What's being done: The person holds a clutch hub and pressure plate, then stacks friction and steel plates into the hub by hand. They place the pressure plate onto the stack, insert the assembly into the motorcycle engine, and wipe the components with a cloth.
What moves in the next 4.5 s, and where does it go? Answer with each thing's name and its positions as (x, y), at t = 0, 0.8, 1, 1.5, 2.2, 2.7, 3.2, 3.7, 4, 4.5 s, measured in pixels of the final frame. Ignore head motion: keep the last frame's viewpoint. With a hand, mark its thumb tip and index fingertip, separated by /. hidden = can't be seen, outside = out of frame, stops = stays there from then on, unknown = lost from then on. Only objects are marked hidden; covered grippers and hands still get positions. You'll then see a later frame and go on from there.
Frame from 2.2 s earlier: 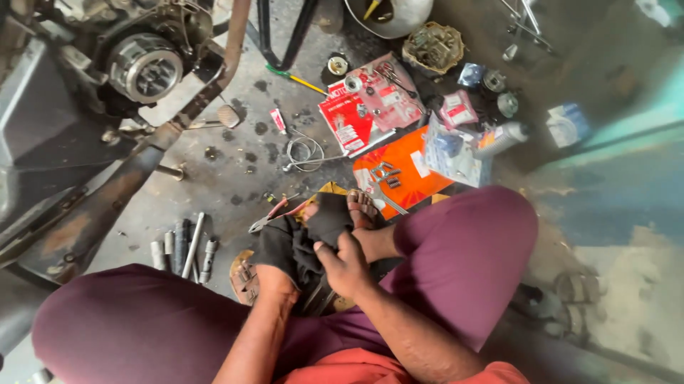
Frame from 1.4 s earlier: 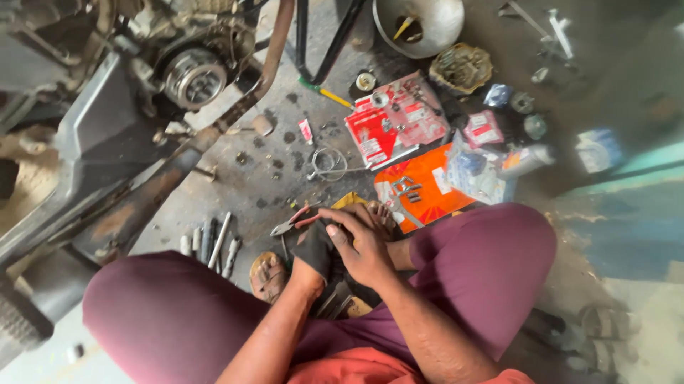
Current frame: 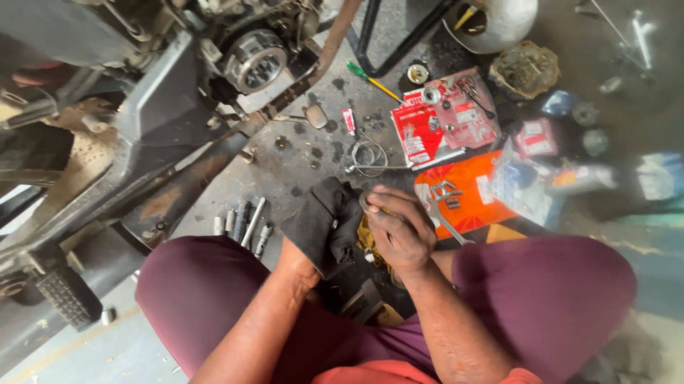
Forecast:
black cloth: (323, 222) (256, 194) (254, 190) (259, 193) (261, 196) (247, 184) (256, 184) (277, 182) (302, 229) (304, 250)
flat metal washer: (366, 201) (274, 86) (273, 85) (269, 89) (264, 85) hidden hidden hidden hidden hidden
silver clutch nut: hidden hidden hidden hidden hidden (271, 183) (294, 169) (313, 150) (291, 103) (266, 85)
left hand: (328, 199)/(339, 194) (282, 184)/(282, 176) (261, 176)/(280, 170) (267, 180)/(284, 176) (264, 178)/(271, 183) (236, 170)/(257, 174) (236, 183)/(263, 164) (299, 204)/(296, 194) (329, 250)/(316, 224) (290, 177)/(274, 170)
right hand: (370, 207)/(373, 209) (277, 88)/(279, 81) (276, 89)/(279, 81) (267, 90)/(276, 79) (261, 88)/(272, 76) (300, 116)/(305, 108) (291, 180)/(287, 162) (323, 154)/(312, 137) (290, 108)/(294, 104) (260, 91)/(275, 74)

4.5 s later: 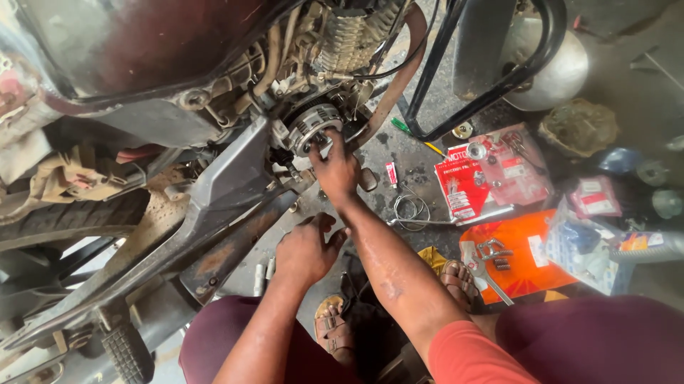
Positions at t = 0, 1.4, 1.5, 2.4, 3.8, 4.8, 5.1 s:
silver clutch nut: (320, 141) (325, 151) (320, 144) (326, 184) (325, 143) (321, 147) (319, 150)
left hand: (345, 233)/(328, 224) (319, 184)/(307, 176) (318, 186)/(308, 177) (313, 188)/(306, 183) (314, 193)/(311, 184) stops
right hand: (314, 146)/(329, 130) (319, 165)/(330, 144) (315, 155)/(328, 137) (330, 186)/(337, 169) (321, 150)/(328, 138) (326, 142)/(320, 150) (320, 150)/(322, 151)

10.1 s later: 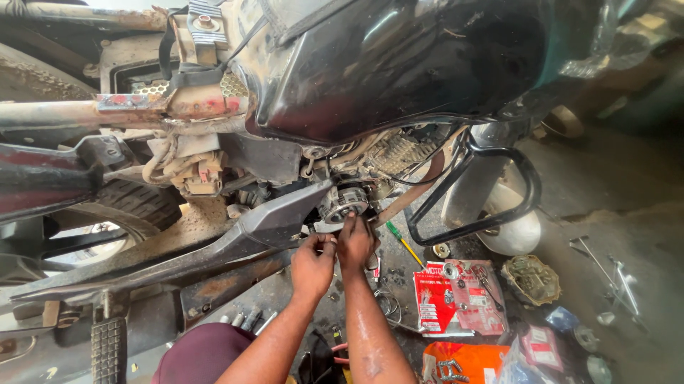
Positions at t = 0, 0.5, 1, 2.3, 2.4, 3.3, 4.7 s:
black cloth: (318, 357) (318, 357) (318, 357) (318, 357) (318, 357) (318, 357) (360, 299)
left hand: (331, 242)/(331, 239) (332, 243)/(330, 240) (333, 246)/(331, 243) (337, 205)/(330, 214) (337, 203)/(331, 209) (337, 205)/(327, 213) (367, 314)/(357, 286)
right hand: (350, 215)/(350, 217) (342, 219)/(351, 213) (339, 219)/(345, 219) (351, 210)/(344, 214) (351, 209)/(345, 214) (353, 209)/(352, 213) (367, 305)/(361, 295)

